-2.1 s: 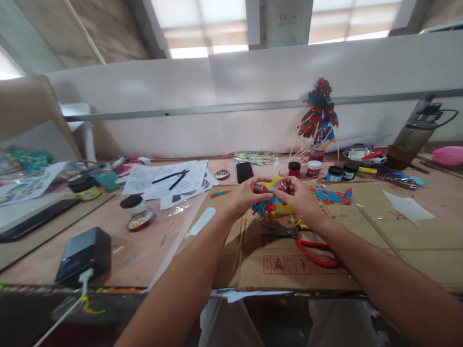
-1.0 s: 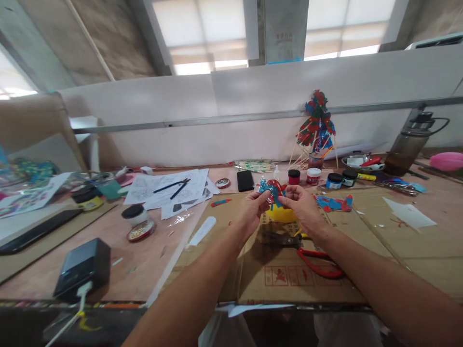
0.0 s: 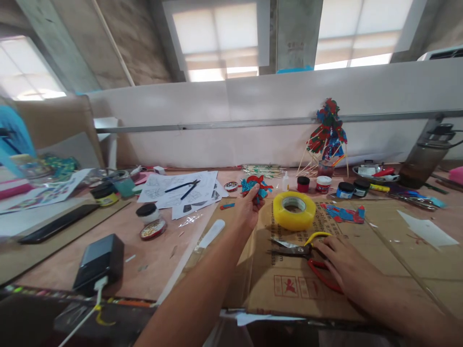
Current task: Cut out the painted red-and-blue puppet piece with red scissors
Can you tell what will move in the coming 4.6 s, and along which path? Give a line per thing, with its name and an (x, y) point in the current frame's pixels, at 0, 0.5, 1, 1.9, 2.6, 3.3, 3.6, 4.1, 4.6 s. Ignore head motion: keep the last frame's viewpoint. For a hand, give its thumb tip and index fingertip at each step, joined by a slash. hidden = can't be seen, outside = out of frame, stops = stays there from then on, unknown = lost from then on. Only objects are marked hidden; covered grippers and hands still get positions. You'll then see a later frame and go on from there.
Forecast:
red-and-blue puppet piece: (255, 186) (256, 185) (253, 183) (274, 198) (257, 183) (266, 187) stops
red-handled scissors: (308, 254) (310, 255) (324, 225) (307, 193) (295, 202) stops
left hand: (262, 184)/(255, 188) (263, 184)/(257, 187) (260, 183)/(253, 187) (274, 192)/(270, 187) (258, 179)/(252, 176) (267, 183)/(259, 176) stops
right hand: (323, 261)/(308, 255) (328, 266)/(305, 251) (318, 243)/(307, 220) (289, 196)/(295, 187) (281, 201)/(281, 203) (286, 195)/(286, 206) stops

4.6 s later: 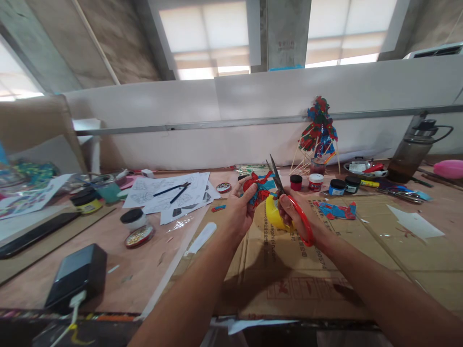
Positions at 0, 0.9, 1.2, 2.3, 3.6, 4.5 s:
left hand: (258, 183)/(251, 176) (259, 183)/(252, 178) (259, 183)/(253, 178) (258, 185)/(252, 177) (260, 184)/(254, 179) (269, 191)/(265, 195)

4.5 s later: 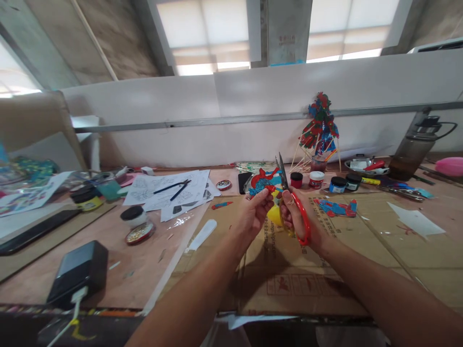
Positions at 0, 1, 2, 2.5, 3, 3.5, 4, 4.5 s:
red-and-blue puppet piece: (264, 182) (240, 181) (240, 179) (240, 180) (239, 179) (242, 180) (243, 181) (264, 188)
red-handled scissors: (291, 198) (277, 207) (277, 204) (278, 205) (278, 205) (278, 205) (278, 204) (288, 198)
left hand: (269, 189)/(265, 192) (252, 180)/(248, 183) (251, 182)/(249, 181) (251, 181)/(249, 182) (252, 181)/(249, 181) (254, 182)/(251, 184) (241, 177)/(236, 177) (261, 191)/(253, 189)
right hand: (279, 190)/(281, 198) (265, 207)/(270, 214) (265, 206)/(272, 217) (267, 205)/(271, 216) (265, 209)/(271, 215) (264, 208)/(269, 213) (266, 206)/(271, 213) (280, 196)/(283, 208)

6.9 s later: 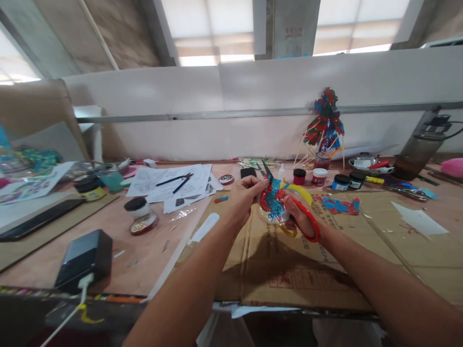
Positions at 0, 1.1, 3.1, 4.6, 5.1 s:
red-and-blue puppet piece: (273, 199) (271, 200) (270, 194) (255, 179) (234, 173)
red-handled scissors: (289, 200) (289, 198) hidden (299, 191) (278, 207)
left hand: (273, 180)/(261, 190) (273, 181)/(264, 190) (270, 179)/(261, 185) (270, 181)/(261, 183) (245, 167)/(239, 173)
right hand: (282, 198)/(283, 215) (283, 211)/(282, 214) unknown

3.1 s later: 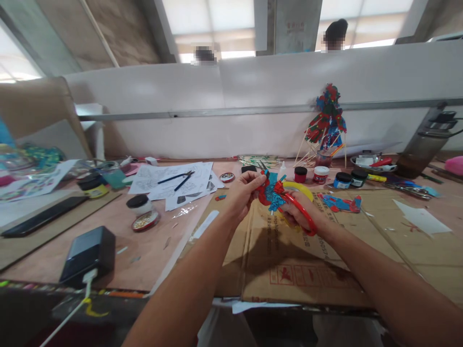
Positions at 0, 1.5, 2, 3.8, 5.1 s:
red-and-blue puppet piece: (271, 192) (256, 177) (235, 170) (244, 174) (245, 165)
red-handled scissors: hidden (300, 189) (279, 204) (285, 199) (284, 198)
left hand: (271, 177)/(262, 183) (271, 178)/(262, 180) (246, 165)/(240, 171) (260, 170)/(252, 173) (257, 166)/(252, 172)

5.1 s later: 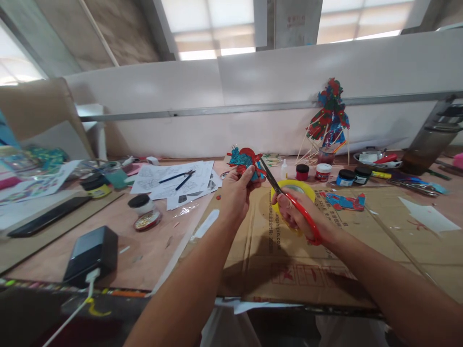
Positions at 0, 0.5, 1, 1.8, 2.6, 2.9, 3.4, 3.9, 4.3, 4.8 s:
left hand: (258, 164)/(252, 170) (258, 166)/(254, 170) (259, 167)/(255, 172) (258, 168)/(250, 169) (261, 169)/(253, 172) (261, 169)/(253, 172) (264, 170)/(255, 175) (262, 169)/(254, 171) (265, 171)/(259, 171) (264, 172)/(258, 171)

